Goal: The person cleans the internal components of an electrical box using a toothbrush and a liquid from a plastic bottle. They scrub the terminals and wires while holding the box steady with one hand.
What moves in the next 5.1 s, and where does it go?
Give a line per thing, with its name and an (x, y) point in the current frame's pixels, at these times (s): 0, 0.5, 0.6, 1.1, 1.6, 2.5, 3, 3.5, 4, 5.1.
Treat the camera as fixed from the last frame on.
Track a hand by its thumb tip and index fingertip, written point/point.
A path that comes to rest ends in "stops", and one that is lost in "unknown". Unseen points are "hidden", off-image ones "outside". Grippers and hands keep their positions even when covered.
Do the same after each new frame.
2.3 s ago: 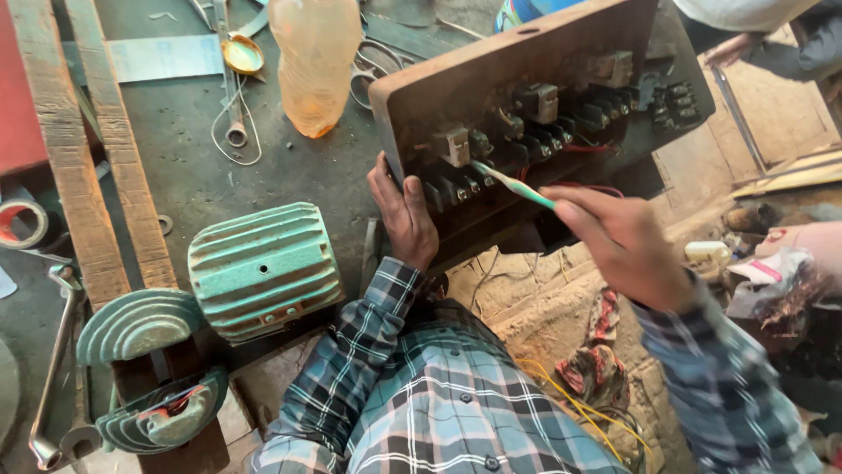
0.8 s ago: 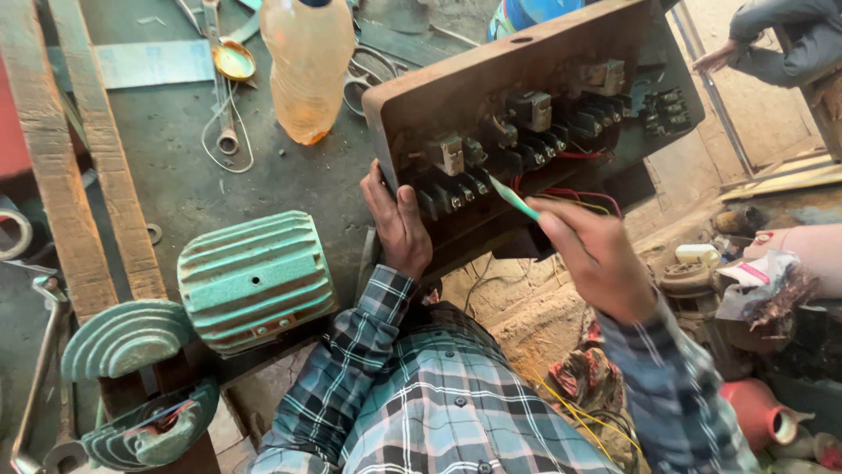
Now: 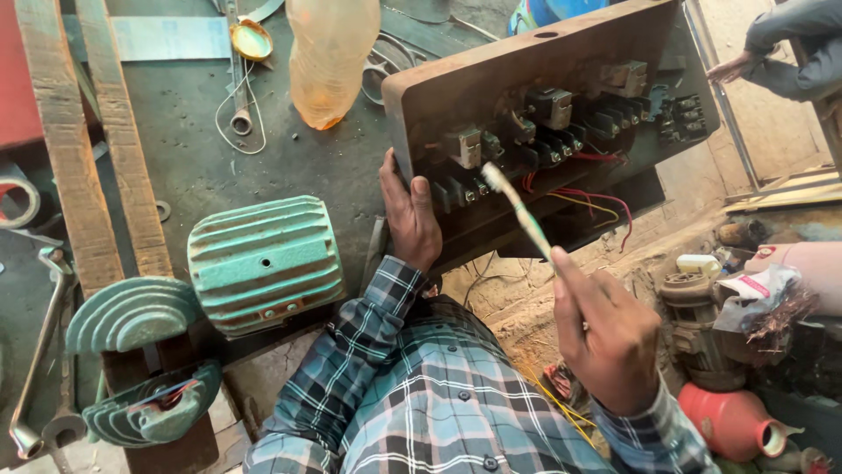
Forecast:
green and white toothbrush: (529, 224) (502, 224) (482, 208) (505, 214) (497, 220) (479, 199) (468, 214) (528, 224) (679, 169) (606, 199)
clear plastic bottle with blue cap: (329, 55) (329, 55) (329, 55) (329, 55) (329, 55) (329, 55) (329, 55) (329, 55) (329, 55) (475, 50)
left hand: (418, 179)/(394, 147) (419, 181)/(393, 146) (418, 181)/(394, 147) (419, 179)/(395, 145) (419, 178)/(395, 143) (419, 178)/(395, 143) (419, 178)/(394, 142) (415, 179)/(389, 144) (399, 96)/(269, 75) (467, 93)/outside
right hand: (557, 280)/(557, 249) (523, 241)/(510, 214) (511, 242)/(501, 212) (542, 256)/(520, 217) (545, 258)/(514, 226) (515, 244)/(495, 212) (497, 261)/(478, 220) (585, 280)/(572, 241) (739, 224)/(682, 202) (657, 226)/(615, 213)

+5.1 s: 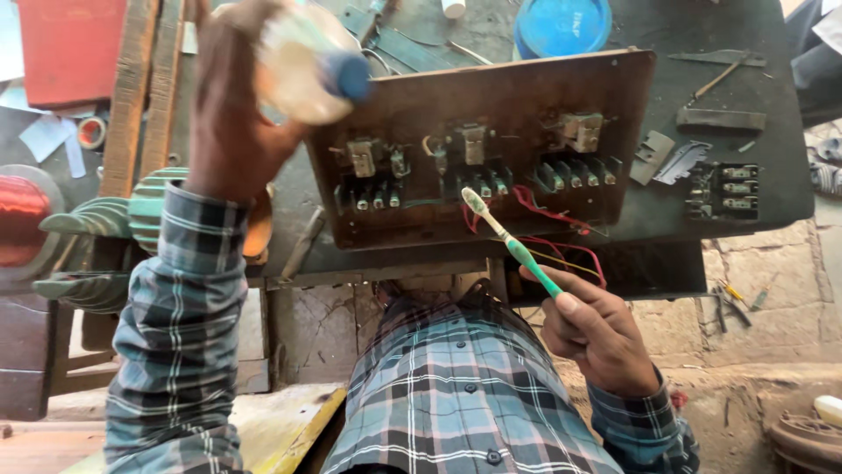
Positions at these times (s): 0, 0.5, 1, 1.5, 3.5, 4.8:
green and white toothbrush: (517, 249) (468, 230) (469, 228) (477, 233) (425, 195) (474, 196)
clear plastic bottle with blue cap: (300, 66) (290, 52) (298, 33) (316, 38) outside outside
left hand: (327, 105)/(260, 12) (342, 104)/(366, 72) (362, 92)/(385, 66) (385, 89)/(408, 76) outside (246, 17)/outside
right hand: (565, 299)/(530, 269) (513, 273)/(480, 243) (513, 271)/(479, 240) (520, 275)/(487, 243) (444, 229)/(437, 194) (482, 225)/(492, 198)

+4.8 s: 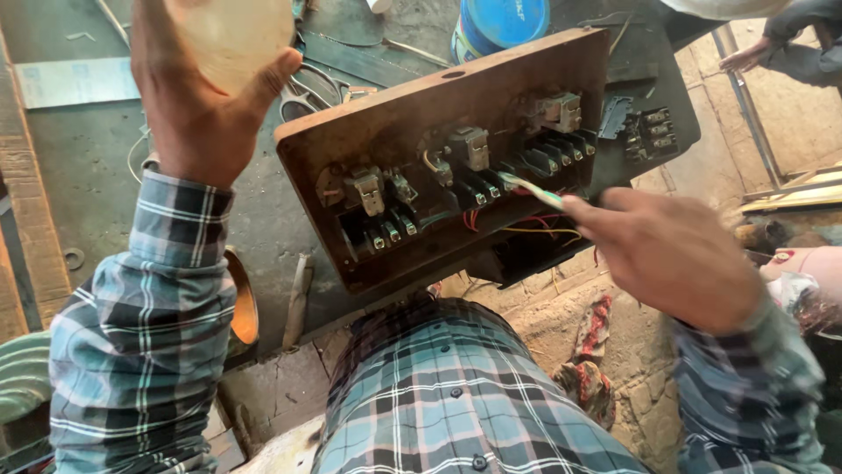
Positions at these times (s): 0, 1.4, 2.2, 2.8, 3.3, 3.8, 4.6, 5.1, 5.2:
green and white toothbrush: (550, 199) (547, 207) (517, 236) (455, 211) (474, 247) (485, 200) (472, 203) (468, 199) (465, 198)
clear plastic bottle with blue cap: (234, 37) (236, 32) (243, 44) (239, 61) (248, 70) (315, 63) (296, 52) (310, 52) (310, 51)
left hand: (278, 67)/outside (281, 83)/outside (289, 80)/outside (286, 77)/(207, 13) (294, 75)/(213, 25) (320, 110)/(267, 12) (324, 93)/(379, 70) (336, 98)/(379, 79) (337, 100)/(380, 79)
right hand: (577, 224)/(563, 196) (583, 245)/(570, 212) (549, 279)/(541, 236) (500, 248)/(479, 212) (489, 261)/(471, 230) (547, 245)/(526, 210) (522, 215)/(482, 217) (513, 210)/(475, 211) (513, 211)/(475, 212)

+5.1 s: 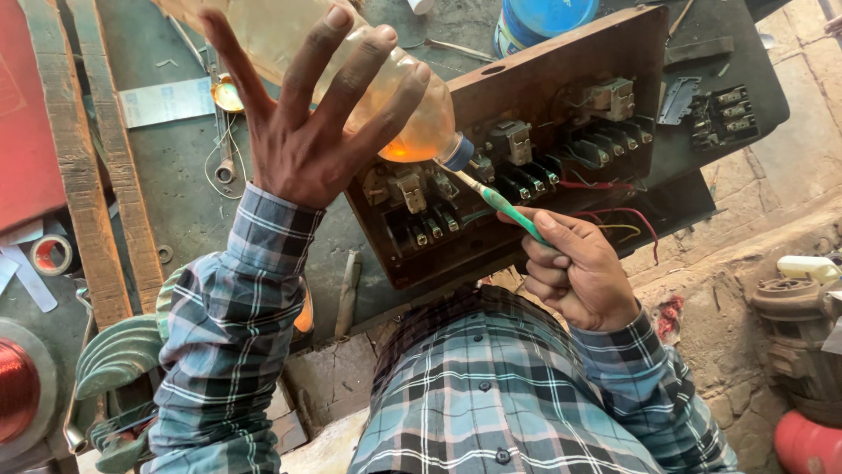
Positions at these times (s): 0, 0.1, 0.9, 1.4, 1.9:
green and white toothbrush: (500, 203) (497, 202) (545, 195) (525, 206) (534, 212)
clear plastic bottle with blue cap: (339, 63) (339, 63) (371, 79) (325, 67) (327, 77)
left hand: (366, 106)/(405, 86) (367, 108)/(406, 87) (392, 106)/(341, 26) (353, 95)/(270, 15) (358, 100)/(276, 28)
right hand: (548, 215)/(508, 215) (547, 216)/(507, 216) (588, 234)/(567, 206) (554, 237)/(538, 200) (559, 240)/(550, 218)

